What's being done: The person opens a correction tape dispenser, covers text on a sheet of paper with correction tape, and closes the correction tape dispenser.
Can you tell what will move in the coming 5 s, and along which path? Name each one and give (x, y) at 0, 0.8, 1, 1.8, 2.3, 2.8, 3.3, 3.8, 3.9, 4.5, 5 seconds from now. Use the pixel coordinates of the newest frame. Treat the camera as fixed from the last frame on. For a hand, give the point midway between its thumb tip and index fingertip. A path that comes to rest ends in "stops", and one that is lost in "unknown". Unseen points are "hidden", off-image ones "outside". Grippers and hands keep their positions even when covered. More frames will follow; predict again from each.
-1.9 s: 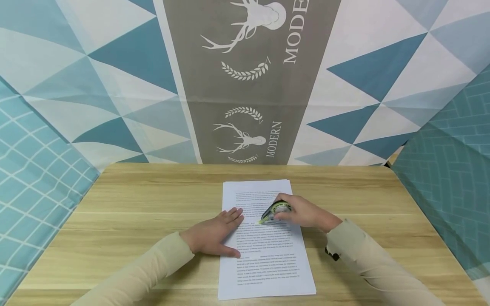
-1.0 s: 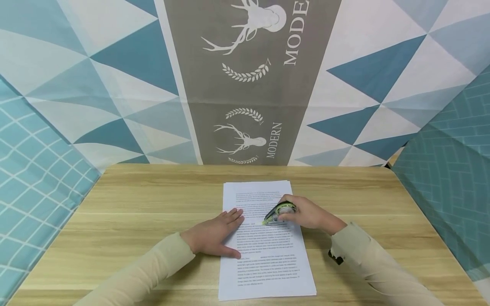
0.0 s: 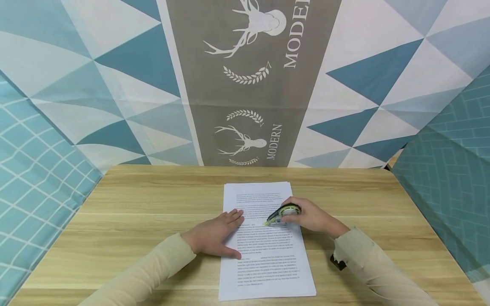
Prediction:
green and black correction tape dispenser: (284, 214) (287, 217) (287, 216) (293, 219) (293, 221) (294, 222) (295, 223) (295, 223) (294, 223) (294, 222) (290, 223)
small dark translucent cap: hidden hidden hidden (191, 235) (190, 237) (191, 237) (195, 231) (202, 229) (204, 229) (216, 227) (227, 226)
left hand: (238, 239) (235, 236) (229, 233) (199, 234) (186, 240) (186, 244) (189, 237) (197, 234) (199, 234) (211, 232) (222, 231)
right hand: (276, 217) (281, 220) (280, 219) (285, 222) (286, 224) (287, 225) (288, 225) (288, 224) (288, 224) (287, 223) (283, 222)

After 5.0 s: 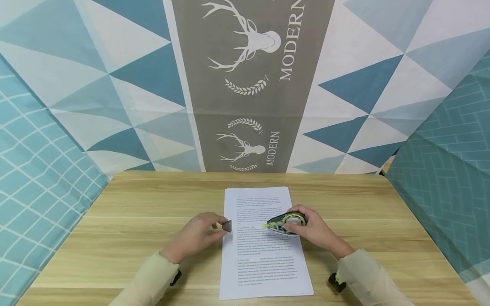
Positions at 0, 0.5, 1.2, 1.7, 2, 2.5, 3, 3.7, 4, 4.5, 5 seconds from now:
green and black correction tape dispenser: (287, 224) (285, 222) (282, 221) (282, 221) (282, 221) (278, 222) (279, 223) (278, 223) (279, 223) (278, 224) (276, 230)
small dark translucent cap: (227, 226) (243, 226) (251, 225) stops
left hand: (223, 231) (238, 231) (247, 230) (248, 229) stops

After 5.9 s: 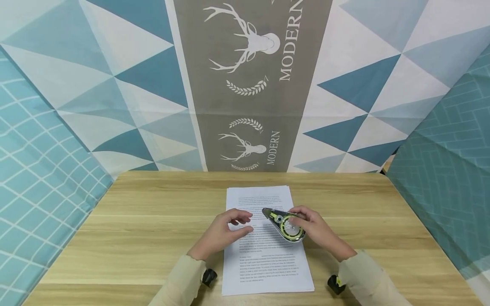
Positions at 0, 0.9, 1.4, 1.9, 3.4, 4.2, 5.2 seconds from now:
green and black correction tape dispenser: (286, 224) (319, 218) (324, 218) stops
small dark translucent cap: (266, 212) (303, 202) (310, 201) (313, 201) (313, 203) stops
left hand: (249, 225) (240, 224) (238, 229) (241, 235) unknown
right hand: (286, 218) (321, 212) (327, 212) (329, 212) (330, 216) (331, 217) (334, 216)

